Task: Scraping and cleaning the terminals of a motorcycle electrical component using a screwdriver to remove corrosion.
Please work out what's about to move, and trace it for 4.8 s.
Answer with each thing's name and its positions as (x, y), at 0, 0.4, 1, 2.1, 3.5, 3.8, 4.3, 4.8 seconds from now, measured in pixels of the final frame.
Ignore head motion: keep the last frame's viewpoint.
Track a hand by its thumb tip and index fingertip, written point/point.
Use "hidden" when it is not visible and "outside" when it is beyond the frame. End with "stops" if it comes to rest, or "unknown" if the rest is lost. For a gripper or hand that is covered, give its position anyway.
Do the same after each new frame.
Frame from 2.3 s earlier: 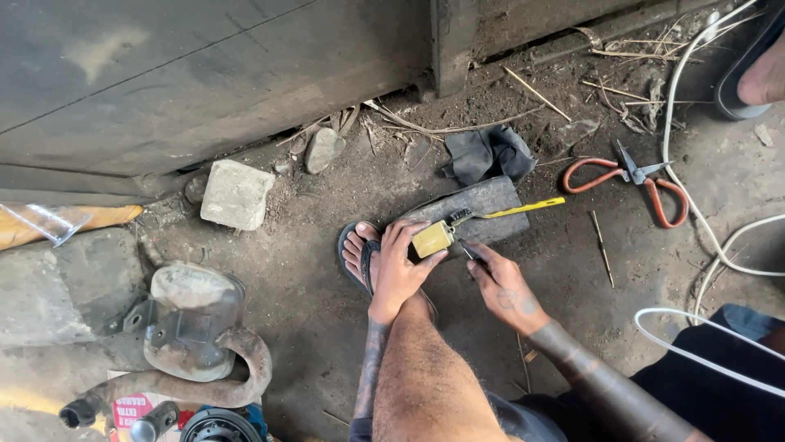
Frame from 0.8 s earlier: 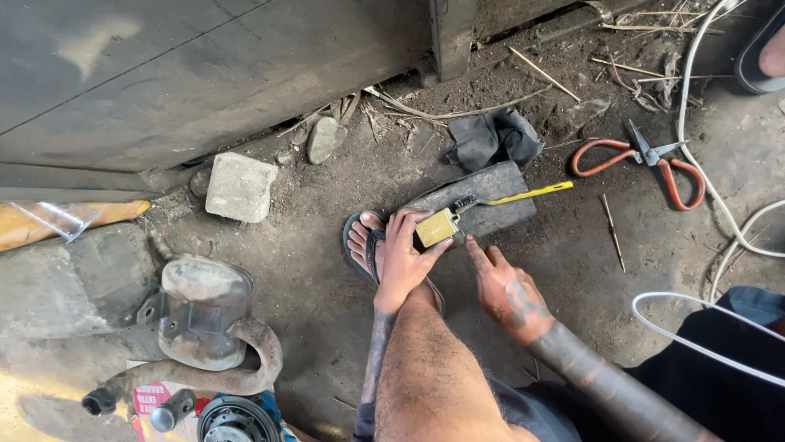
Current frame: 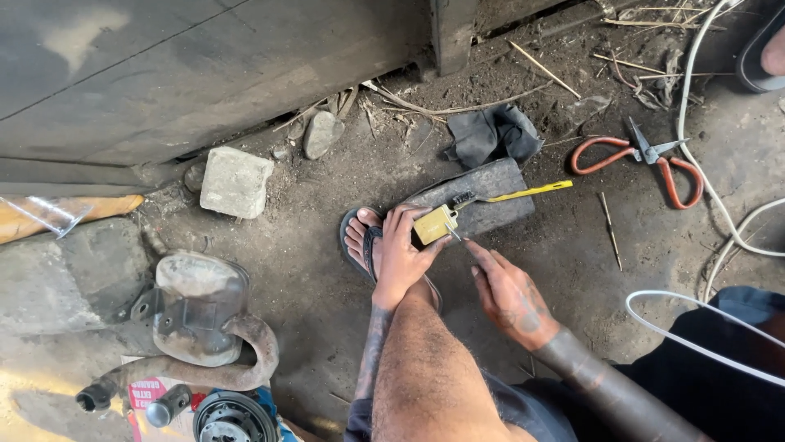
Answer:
screwdriver with dark multi-arm handle: (460, 239) (450, 247) (450, 246) (487, 243) (481, 230) (473, 235) (480, 237) (479, 237)
right hand: (476, 272)/(468, 244) (460, 277)/(450, 252) (464, 276)/(450, 251) (485, 253)/(481, 236) (493, 238)/(480, 232) (487, 241)/(475, 237) (489, 243)/(488, 237) (489, 240)/(488, 231)

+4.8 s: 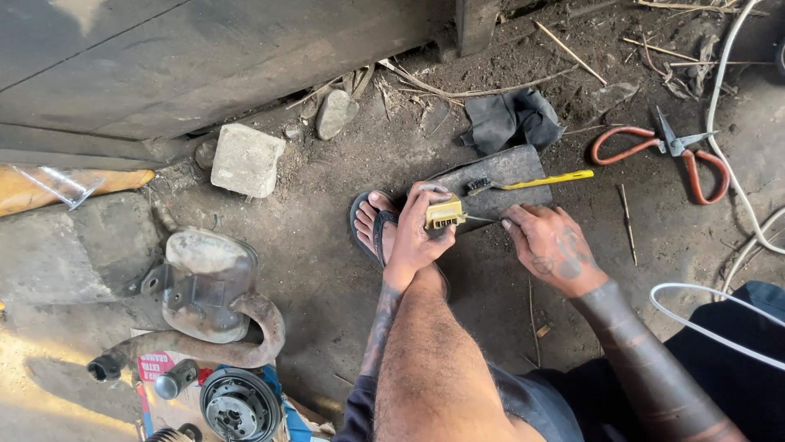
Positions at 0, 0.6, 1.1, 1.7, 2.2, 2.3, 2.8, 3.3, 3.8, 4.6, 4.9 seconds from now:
yellowish plastic electrical module: (445, 214) (444, 214) (443, 215) (403, 238) (416, 361) (453, 441) hidden hidden hidden hidden hidden
screwdriver with dark multi-arm handle: (495, 221) (485, 221) (520, 195) (497, 215) (528, 217) (560, 212) hidden hidden hidden hidden hidden
left hand: (456, 225)/(451, 199) (454, 226)/(451, 200) (456, 222)/(448, 199) (411, 256)/(394, 225) (430, 409)/(415, 319) outside/(444, 380) unknown
right hand: (506, 225)/(506, 215) (496, 224)/(491, 224) (532, 205)/(529, 203) (501, 224)/(500, 219) (537, 220)/(520, 226) (571, 206)/(554, 206) unknown

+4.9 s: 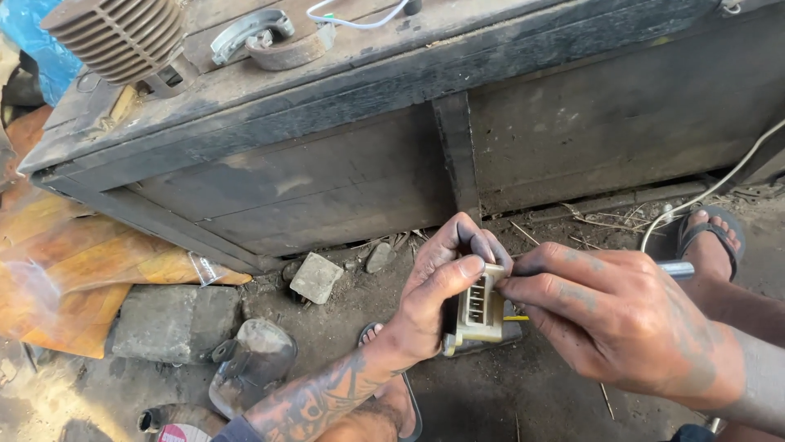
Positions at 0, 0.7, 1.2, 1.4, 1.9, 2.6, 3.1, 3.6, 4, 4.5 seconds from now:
yellowish plastic electrical module: (478, 306) (479, 312) (481, 316) (482, 317) (478, 318) (465, 305) (463, 307) (464, 313) (474, 323) (476, 325)
screwdriver with dark multi-arm handle: (669, 270) (668, 294) (666, 288) (663, 290) (671, 283) (618, 327) (505, 314) (491, 343) (512, 355) (511, 355)
left hand: (474, 267)/(483, 263) (474, 278)/(482, 274) (477, 282)/(485, 279) (479, 285)/(487, 279) (480, 283)/(489, 284) (454, 265)/(463, 262) (453, 275)/(461, 263) (456, 288)/(458, 269) (466, 300)/(471, 282) (466, 300)/(468, 275)
right hand: (536, 313)/(512, 291) (542, 353)/(507, 329) (543, 343)/(509, 322) (546, 343)/(508, 318) (559, 347)/(509, 314) (525, 414)/(487, 375) (555, 352)/(512, 319) (562, 388)/(504, 345) (535, 371)/(504, 332) (529, 371)/(485, 275)

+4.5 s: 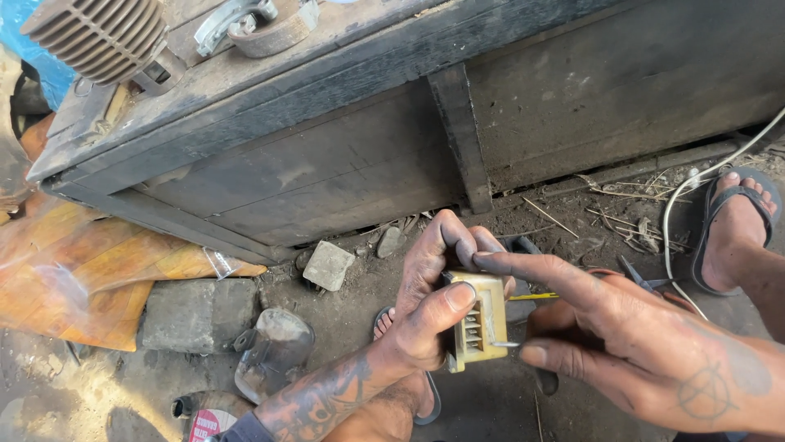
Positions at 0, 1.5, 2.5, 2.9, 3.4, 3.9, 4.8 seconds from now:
screwdriver with dark multi-arm handle: (521, 346) (516, 330) (512, 332) (515, 342) (517, 353) (514, 352) (513, 330)
left hand: (465, 294)/(470, 266) (478, 295)/(468, 263) (475, 290)/(463, 259) (478, 295)/(466, 260) (479, 297)/(470, 265) stops
right hand: (541, 363)/(491, 262) (533, 347)/(492, 284) (531, 347)/(484, 272) (532, 355)/(489, 271) (544, 365)/(498, 273) (538, 367)/(501, 270) (539, 357)/(511, 273)

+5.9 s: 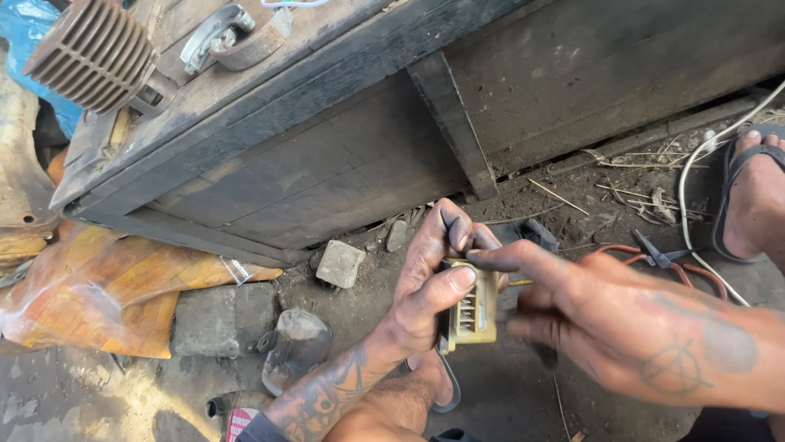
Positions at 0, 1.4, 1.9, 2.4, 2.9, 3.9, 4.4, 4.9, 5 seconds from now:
screwdriver with dark multi-arm handle: (508, 316) (506, 314) (507, 318) (505, 322) (505, 325) (502, 319) (502, 321) (497, 327) (500, 335)
right hand: (541, 341)/(494, 257) (534, 341)/(494, 255) (535, 348)/(490, 258) (535, 349)/(474, 254) (531, 351)/(477, 255) (532, 345)/(482, 256) (534, 346)/(482, 255) (527, 345)/(476, 252) (527, 360)/(474, 258)

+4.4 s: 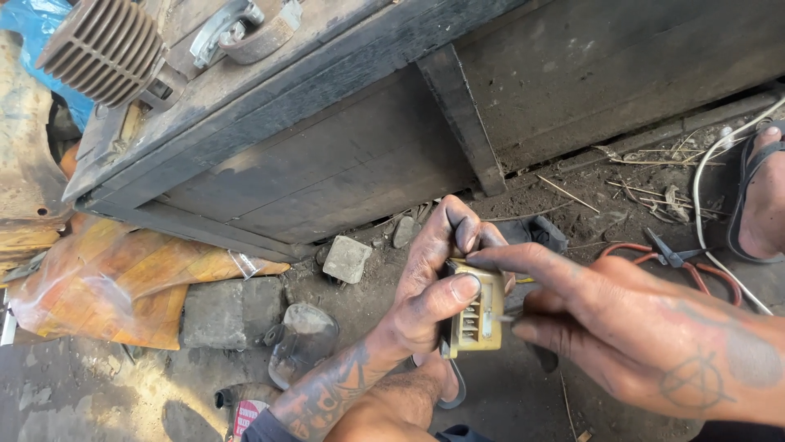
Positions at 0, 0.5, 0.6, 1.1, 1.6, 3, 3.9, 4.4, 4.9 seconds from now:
right hand: (544, 345)/(493, 252) (536, 345)/(487, 249) (537, 359)/(485, 255) (537, 350)/(484, 248) (535, 347)/(488, 245) (534, 346)/(472, 253) (537, 347)/(477, 248) (530, 352)/(487, 245) (530, 347)/(482, 242)

